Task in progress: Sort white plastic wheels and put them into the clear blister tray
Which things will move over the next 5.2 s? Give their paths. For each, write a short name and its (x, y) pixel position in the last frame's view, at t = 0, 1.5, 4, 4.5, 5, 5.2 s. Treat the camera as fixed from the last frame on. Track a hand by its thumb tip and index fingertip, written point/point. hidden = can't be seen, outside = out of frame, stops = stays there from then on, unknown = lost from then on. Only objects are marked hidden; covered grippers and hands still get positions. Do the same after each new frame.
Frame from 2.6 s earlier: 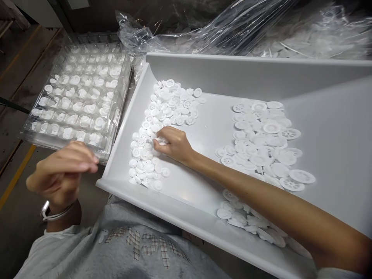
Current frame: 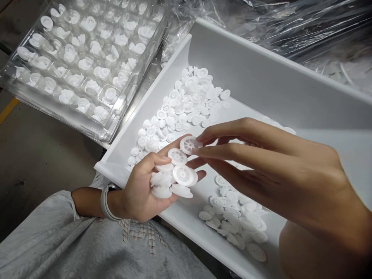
handful of white plastic wheels: (173, 172) (173, 172) (171, 164) stops
white spoked plastic wheel: hidden hidden (197, 166) (195, 165) (254, 186) (272, 192)
left hand: (174, 152)/(197, 133) (170, 151)/(194, 130) (160, 149)/(177, 123) (161, 149)/(177, 124) (162, 152)/(173, 123) (163, 152)/(179, 125)
right hand: (204, 152)/(195, 156) (198, 161)/(188, 161) (225, 182)/(212, 188) unknown

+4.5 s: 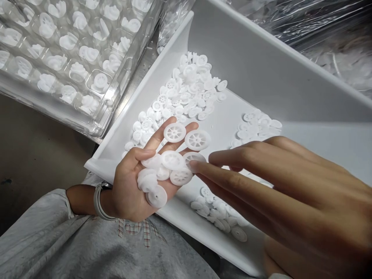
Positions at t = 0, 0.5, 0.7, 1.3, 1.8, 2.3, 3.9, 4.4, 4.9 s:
handful of white plastic wheels: (169, 161) (170, 162) (171, 161) (175, 170) (177, 169) (178, 168) (177, 170) (178, 173) (174, 168)
white spoked plastic wheel: (195, 162) (247, 178) (261, 182) hidden hidden hidden hidden hidden hidden
white spoked plastic wheel: (172, 160) (173, 161) (175, 162) (181, 170) (204, 173) (203, 171) hidden hidden hidden
white spoked plastic wheel: (181, 177) (183, 177) (184, 177) (187, 189) (186, 188) (185, 186) (187, 190) (186, 194) hidden
left hand: (158, 146)/(175, 117) (160, 148)/(171, 115) (161, 149)/(177, 117) (172, 153)/(190, 125) (169, 151)/(187, 123) (170, 151)/(184, 123) (174, 152)/(187, 127) (177, 154)/(197, 129) (172, 150)/(187, 127)

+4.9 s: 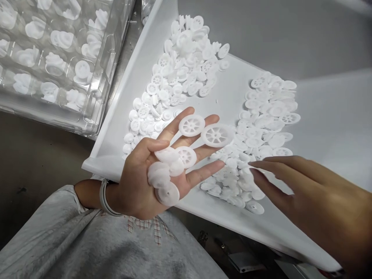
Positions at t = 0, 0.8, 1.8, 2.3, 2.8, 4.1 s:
left hand: (174, 135)/(187, 106) (173, 139)/(190, 108) (176, 144)/(191, 105) (168, 137)/(195, 109) (169, 136)/(196, 114) (170, 130)/(195, 110)
right hand: (255, 168)/(251, 168) (206, 177)/(195, 183) (237, 193)/(212, 190) (196, 198)/(188, 183) (215, 180)/(193, 162) (210, 182)/(196, 170)

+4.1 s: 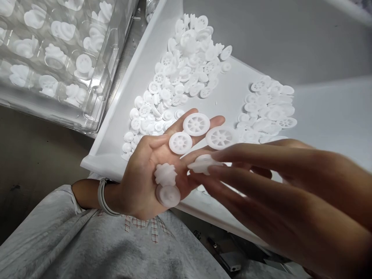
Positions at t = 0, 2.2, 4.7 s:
left hand: (174, 129)/(199, 110) (172, 132)/(197, 107) (165, 137)/(199, 98)
right hand: (213, 183)/(200, 171) (198, 193)/(166, 172) unknown

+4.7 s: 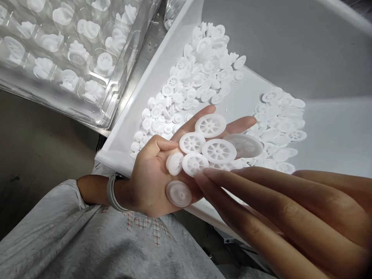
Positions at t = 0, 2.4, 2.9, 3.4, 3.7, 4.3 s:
handful of white plastic wheels: (203, 155) (199, 154) (196, 151) (197, 148) (201, 149) (199, 152)
left hand: (185, 137)/(221, 101) (181, 156)/(219, 106) (180, 153)/(211, 101) (180, 146)/(204, 93) (186, 144)/(203, 94) (181, 148)/(211, 92)

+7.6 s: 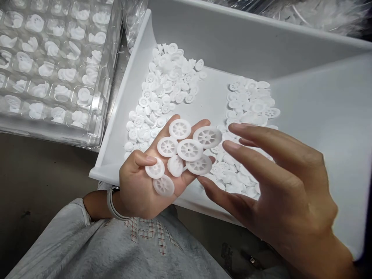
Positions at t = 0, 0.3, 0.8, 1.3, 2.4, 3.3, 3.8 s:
handful of white plastic wheels: (181, 155) (183, 154) (184, 154) (187, 156) (187, 176) (243, 177) (229, 178)
left hand: (162, 153)/(180, 114) (164, 153)/(184, 115) (163, 152)/(184, 116) (169, 154)/(186, 117) (191, 155)/(240, 155) (224, 197)/(215, 210) (215, 184)/(217, 161)
right hand: (201, 170)/(236, 135) (200, 166)/(204, 159) unknown

